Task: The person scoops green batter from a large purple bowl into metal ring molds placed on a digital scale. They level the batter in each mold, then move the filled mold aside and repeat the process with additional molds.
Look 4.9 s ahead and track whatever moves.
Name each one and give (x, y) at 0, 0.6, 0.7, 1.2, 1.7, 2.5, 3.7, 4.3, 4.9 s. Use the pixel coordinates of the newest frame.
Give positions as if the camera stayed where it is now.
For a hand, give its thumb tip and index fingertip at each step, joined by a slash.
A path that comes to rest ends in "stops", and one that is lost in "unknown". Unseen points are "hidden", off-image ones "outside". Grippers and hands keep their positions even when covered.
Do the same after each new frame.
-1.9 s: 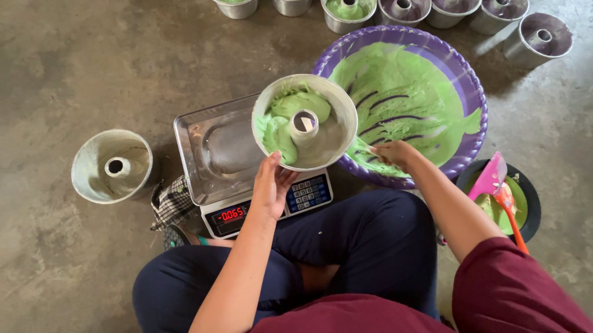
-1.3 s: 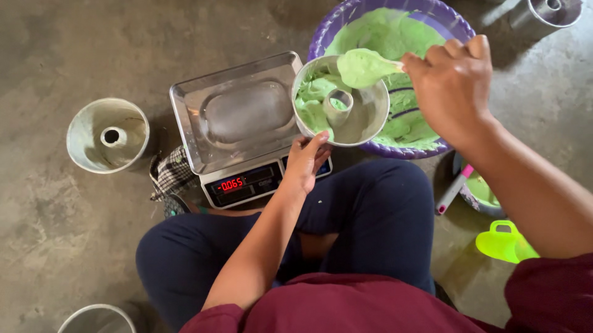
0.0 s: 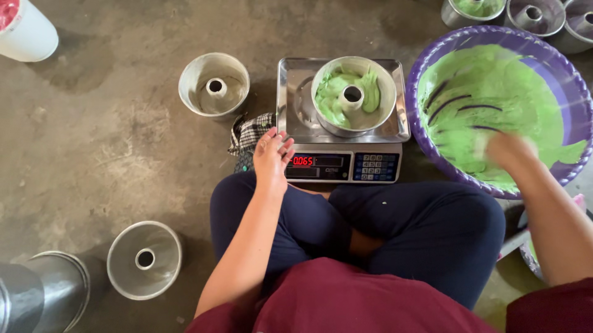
metal ring mold: (353, 95) (353, 95) (353, 95) (353, 95) (353, 95) (353, 95) (349, 98) (353, 110) (349, 108)
white plastic batter spoon: (474, 143) (463, 166) (452, 151) (432, 123) (364, 116) (460, 137) (336, 94) (330, 87) (328, 82)
left hand: (279, 138)/(275, 130) (284, 135)/(281, 127) (286, 137)/(284, 129) (287, 140)/(285, 133) (286, 139)/(285, 130) (277, 139)/(276, 130) (320, 115)/(314, 103) (320, 118)/(314, 111) (314, 111)/(308, 106)
right hand: (494, 138)/(498, 134) (480, 163)/(477, 161) (478, 154)/(470, 149) (448, 138)/(451, 135) (391, 131)/(395, 121) (491, 145)/(490, 146) (340, 89)/(340, 85) (337, 76)/(343, 63) (334, 75)/(343, 61)

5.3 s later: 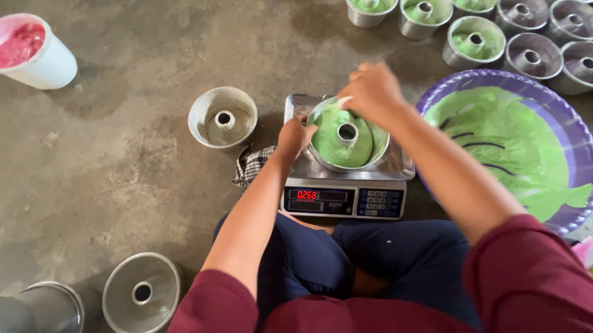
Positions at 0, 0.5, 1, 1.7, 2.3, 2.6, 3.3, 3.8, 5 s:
metal ring mold: (347, 133) (345, 130) (341, 128) (341, 115) (90, 193) (132, 94) hidden hidden hidden
metal ring mold: (223, 118) (223, 118) (223, 118) (223, 118) (223, 118) (223, 118) (223, 118) (273, 97) (383, 108)
white plastic batter spoon: (332, 111) (339, 110) (339, 106) (374, 102) (272, 53) (296, 47) (299, 54) (339, 75) (436, 145)
left hand: (313, 129)/(302, 120) (312, 125)/(295, 119) (309, 126)/(295, 118) (333, 142)/(327, 142) (96, 213)/(87, 217) (139, 130)/(132, 122) (209, 131)/(193, 137) (260, 133)/(255, 140) (350, 136)/(350, 135)
right hand: (352, 106)/(354, 100) (364, 103)/(364, 100) (367, 105)/(366, 103) (397, 130)/(394, 126) (286, 93)/(279, 92) (302, 88)/(296, 86) (310, 95)/(303, 95) (347, 117)/(338, 117) (485, 157)/(478, 153)

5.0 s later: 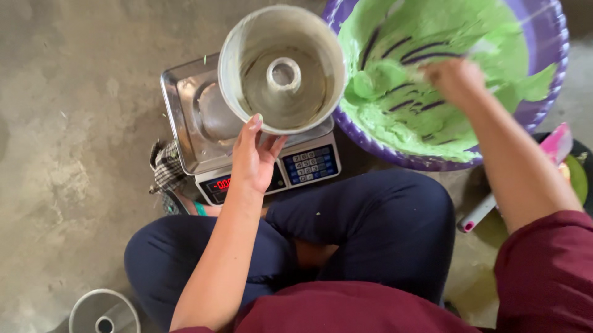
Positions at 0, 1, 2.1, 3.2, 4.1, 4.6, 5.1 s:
metal ring mold: (283, 71) (270, 70) (389, 71) (267, 81) (406, 96) (411, 95) (339, 85)
white plastic batter spoon: (389, 76) (417, 83) hidden (397, 116) (430, 44) (417, 59) (442, 121)
left hand: (255, 121)/(261, 116) (241, 125)/(251, 116) (342, 116)/(342, 114) (244, 128)/(243, 120) (367, 113)/(361, 111) (378, 121)/(352, 111) (305, 121)/(311, 116)
right hand: (446, 72)/(438, 69) (454, 81)/(444, 82) (445, 121)/(446, 118) (421, 126)/(421, 121) (525, 49)/(514, 42) (481, 62)/(472, 59) (480, 119)/(478, 120)

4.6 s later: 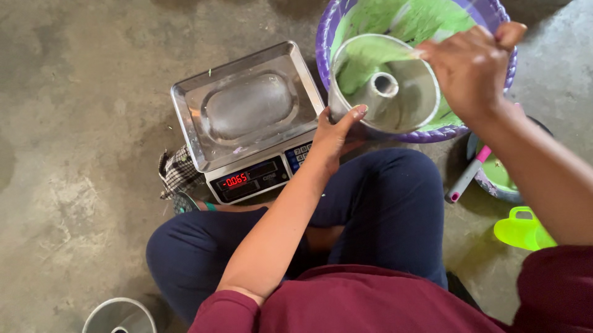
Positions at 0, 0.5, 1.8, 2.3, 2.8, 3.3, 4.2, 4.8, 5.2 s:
metal ring mold: (384, 86) (322, 82) (371, 85) (371, 83) (346, 84) (309, 66) (290, 75) (287, 78) (280, 75)
white plastic batter spoon: (385, 53) (415, 116) (389, 38) (388, 34) (437, 78) (390, 103) (425, 83) (404, 122) (416, 120)
left hand: (358, 110)/(335, 108) (294, 116)/(299, 114) (350, 114)/(348, 117) (346, 113)/(341, 112) (322, 121)/(319, 111) (284, 115)/(286, 110) (264, 122)/(269, 119) (264, 123)/(269, 121) (258, 122)/(261, 118)
right hand: (436, 51)/(428, 49) (447, 110)/(446, 112) (458, 40)/(446, 28) (444, 41)/(439, 42) (465, 87)/(461, 85) (429, 101)/(423, 93) (449, 91)/(435, 87) (435, 111)/(431, 111) (446, 115)/(441, 115)

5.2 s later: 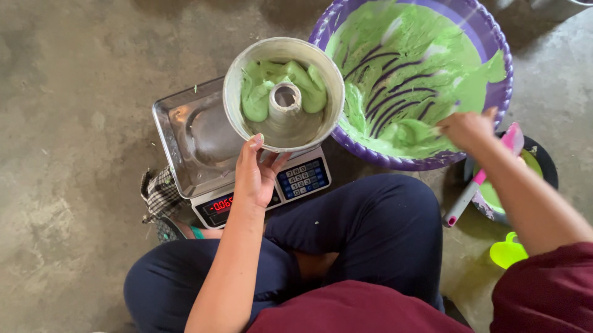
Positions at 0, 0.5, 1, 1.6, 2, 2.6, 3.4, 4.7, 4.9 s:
metal ring mold: (284, 95) (272, 98) (323, 106) (281, 113) (250, 118) (244, 118) stops
white plastic batter spoon: (415, 132) (351, 93) (344, 64) (307, 69) (378, 20) (382, 82) (350, 69) (423, 127) (415, 134)
left hand: (258, 139)/(261, 135) (258, 139)/(259, 135) (324, 136)/(307, 132) (287, 138)/(279, 141) (276, 151)/(268, 151) (356, 156)/(339, 144) (323, 160)/(322, 148) (345, 154)/(342, 143) (351, 150)/(337, 143)
right hand: (445, 129)/(439, 128) (368, 108)/(364, 106) (400, 61)/(383, 46) (346, 71)/(342, 67) (390, 70)/(383, 64) (418, 92)/(401, 83) (373, 108)/(367, 97) (445, 118)/(447, 115) (447, 121)/(445, 123)

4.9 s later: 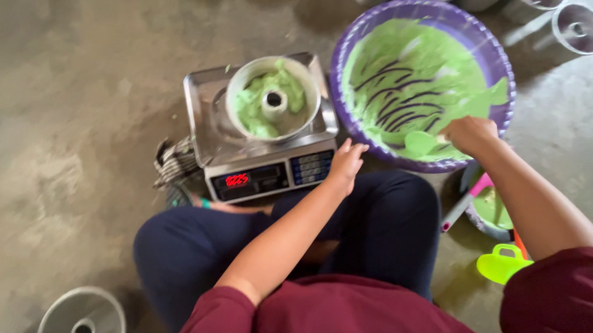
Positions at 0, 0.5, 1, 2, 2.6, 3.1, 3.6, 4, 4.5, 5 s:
metal ring mold: (273, 99) (273, 99) (273, 99) (273, 99) (273, 99) (283, 95) (296, 98) (279, 92) (275, 94) (264, 87)
white plastic batter spoon: (424, 142) (407, 143) (376, 74) (324, 33) (410, 133) (275, 110) (274, 87) (285, 59) (273, 65) (272, 58)
left hand: (367, 145)/(351, 138) (369, 148)/(353, 140) (348, 158)/(345, 145) (312, 156)/(316, 147) (378, 139)/(362, 131) (260, 117)/(253, 112) (261, 108)/(262, 102) (274, 130)/(269, 127) (261, 125)/(258, 125) (247, 115)/(243, 114)
right hand: (456, 133)/(453, 135) (435, 142)/(436, 143) (393, 108)/(388, 97) (342, 86)/(330, 79) (431, 123)/(431, 124) (284, 94)/(281, 97) (283, 88)/(273, 79) (289, 33)/(302, 16) (277, 46)/(286, 37) (286, 45)/(295, 44)

